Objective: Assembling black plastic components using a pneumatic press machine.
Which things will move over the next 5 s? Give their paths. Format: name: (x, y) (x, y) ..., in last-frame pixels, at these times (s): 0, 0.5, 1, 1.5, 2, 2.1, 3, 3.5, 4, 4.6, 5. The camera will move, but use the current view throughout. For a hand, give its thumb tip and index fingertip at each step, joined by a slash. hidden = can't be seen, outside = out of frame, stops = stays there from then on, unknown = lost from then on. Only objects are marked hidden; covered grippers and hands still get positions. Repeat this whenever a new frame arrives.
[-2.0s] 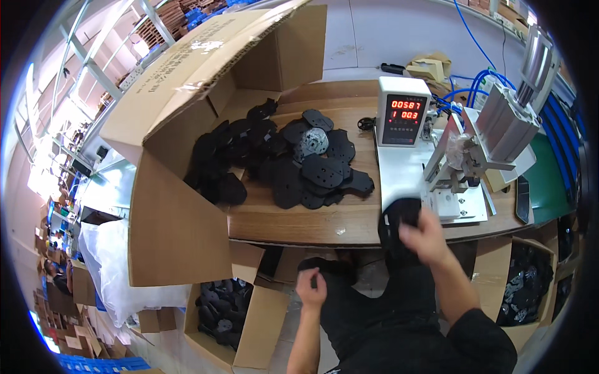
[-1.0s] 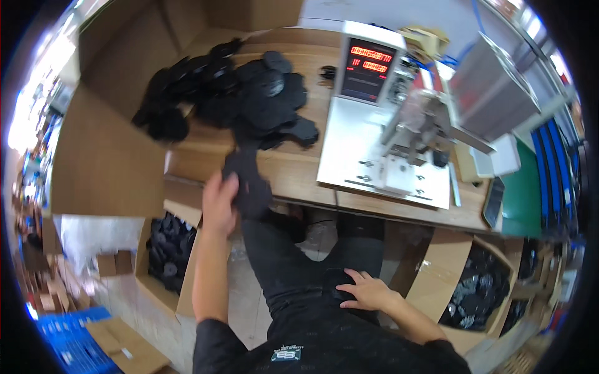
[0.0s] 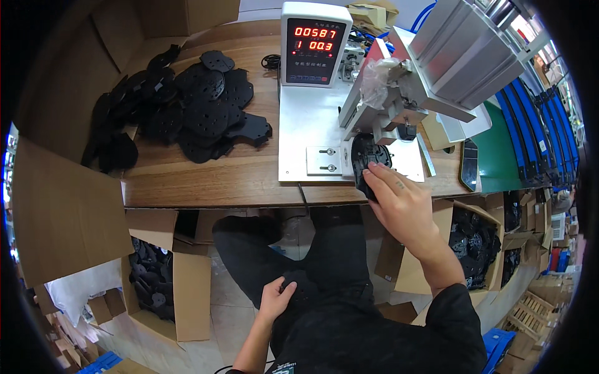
black plastic plate: (371, 165) (369, 166) (365, 167) (367, 166) (367, 165) (370, 165) (467, 221) (460, 246) hidden hidden hidden
black plastic plate: (296, 283) (286, 273) (292, 281) (291, 282) (297, 284) (297, 283) (375, 176) (370, 169) (370, 163) (371, 169) (367, 170)
left hand: (294, 284)/(293, 287) (288, 281)/(286, 282) (291, 289)/(290, 278) (295, 291)/(289, 276) (297, 291)/(295, 285) (297, 290)/(294, 285) (355, 193)/(372, 182) (354, 187)/(370, 176) (356, 184)/(366, 172) (275, 138)/(279, 118) (218, 119)/(188, 117)
right hand: (376, 195)/(370, 174) (377, 197)/(368, 175) (372, 196)/(364, 174) (372, 194)/(365, 174) (374, 194)/(366, 174) (374, 195)/(367, 174) (466, 227)/(470, 218) (454, 245)/(463, 238) (372, 208)/(368, 180) (378, 199)/(371, 170) (375, 202)/(368, 176)

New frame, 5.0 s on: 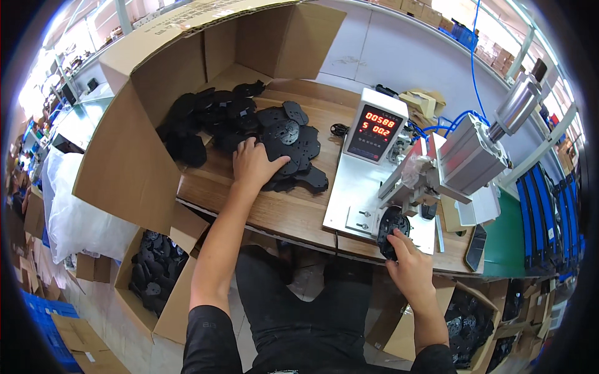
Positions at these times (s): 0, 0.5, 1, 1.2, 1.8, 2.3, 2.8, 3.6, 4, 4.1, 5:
black plastic plate: (393, 232) (389, 230) (455, 258) (481, 307) hidden hidden hidden hidden hidden hidden hidden
black plastic plate: (283, 155) (284, 154) (333, 186) (391, 253) (401, 231) (400, 227) (399, 229) (401, 228) (396, 235) (397, 238) (455, 327)
black plastic plate: hidden hidden hidden (315, 173) (315, 173) (315, 173) (322, 182) (332, 194) (349, 204) (357, 211) (406, 231)
left hand: (286, 159)/(260, 147) (292, 170)/(260, 144) (307, 190)/(301, 182) (358, 250)/(360, 250) (371, 236)/(376, 235) (366, 237)/(371, 233) (312, 179)/(311, 160) (314, 188)/(301, 193) (317, 207)/(324, 202) (322, 212)/(331, 206) (368, 242)/(381, 238)
right hand: (392, 261)/(392, 238) (386, 261)/(389, 238) (455, 270)/(464, 252) (475, 314)/(485, 306) (454, 287)/(467, 280) (375, 260)/(383, 233) (383, 253)/(384, 232) (383, 250)/(384, 233) (380, 262)/(384, 238) (382, 262)/(386, 239) (452, 331)/(461, 328)

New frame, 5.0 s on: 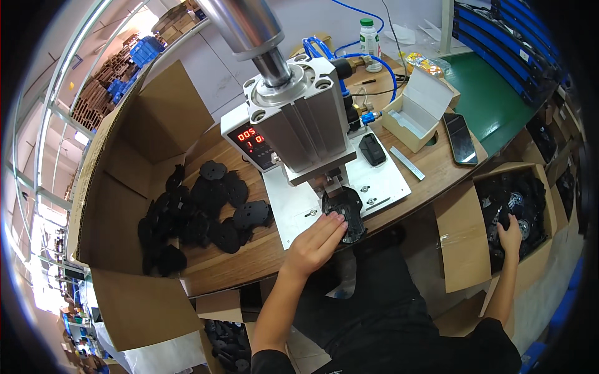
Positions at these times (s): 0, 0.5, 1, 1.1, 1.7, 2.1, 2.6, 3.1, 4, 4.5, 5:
black plastic plate: (343, 213) (343, 210) (343, 215) (345, 214) (344, 213) (345, 213) (457, 190) (518, 216) hidden hidden hidden
black plastic plate: (252, 215) (252, 215) (263, 218) (258, 214) (248, 228) (281, 246) (345, 243) (346, 209) (342, 209) (342, 213) (343, 215)
left hand: (336, 233)/(343, 223) (333, 234)/(341, 223) (274, 225)/(270, 209) (266, 225)/(259, 197) (262, 219)/(243, 211) (276, 253)/(272, 248) (337, 256)/(338, 252) (342, 232)/(343, 231) (338, 232)/(340, 227) (238, 235)/(233, 241) (232, 223)/(221, 233)
right hand: (504, 224)/(511, 214) (367, 240)/(354, 219) (358, 232)/(343, 219) (358, 230)/(344, 218) (356, 234)/(340, 221) (353, 231)/(343, 222) (455, 198)/(455, 183) (514, 219)/(520, 210) (358, 245)/(341, 222) (362, 234)/(347, 218) (363, 239)/(348, 220)

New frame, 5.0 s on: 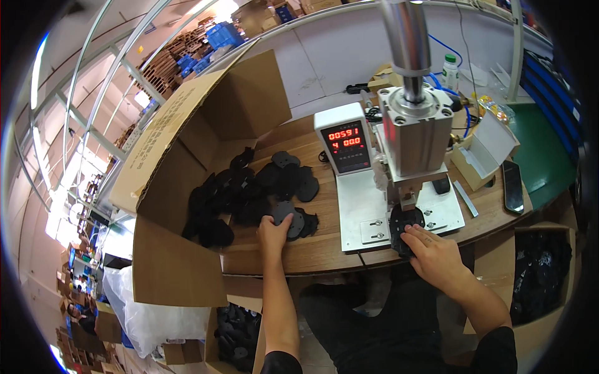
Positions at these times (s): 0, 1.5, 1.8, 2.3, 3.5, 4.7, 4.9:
black plastic plate: (407, 229) (545, 276) (546, 281) (548, 281) hidden hidden hidden
black plastic plate: (286, 220) (413, 225) (413, 227) (414, 225) (406, 225) (553, 288) (545, 271)
black plastic plate: (305, 223) (305, 223) (305, 223) (305, 223) (305, 223) (405, 226) (406, 229)
left hand: (291, 214)/(277, 221) (393, 240)/(400, 236) (390, 248)/(399, 240) (372, 236)/(382, 234) (345, 238)/(342, 215) (393, 246)/(403, 234) (393, 245)/(404, 236)
right hand: (414, 257)/(407, 236) (550, 279)/(555, 270) (543, 278)/(548, 278) (547, 276)/(551, 276) (417, 245)/(408, 235) (548, 289)/(557, 279) (542, 277)/(552, 267)

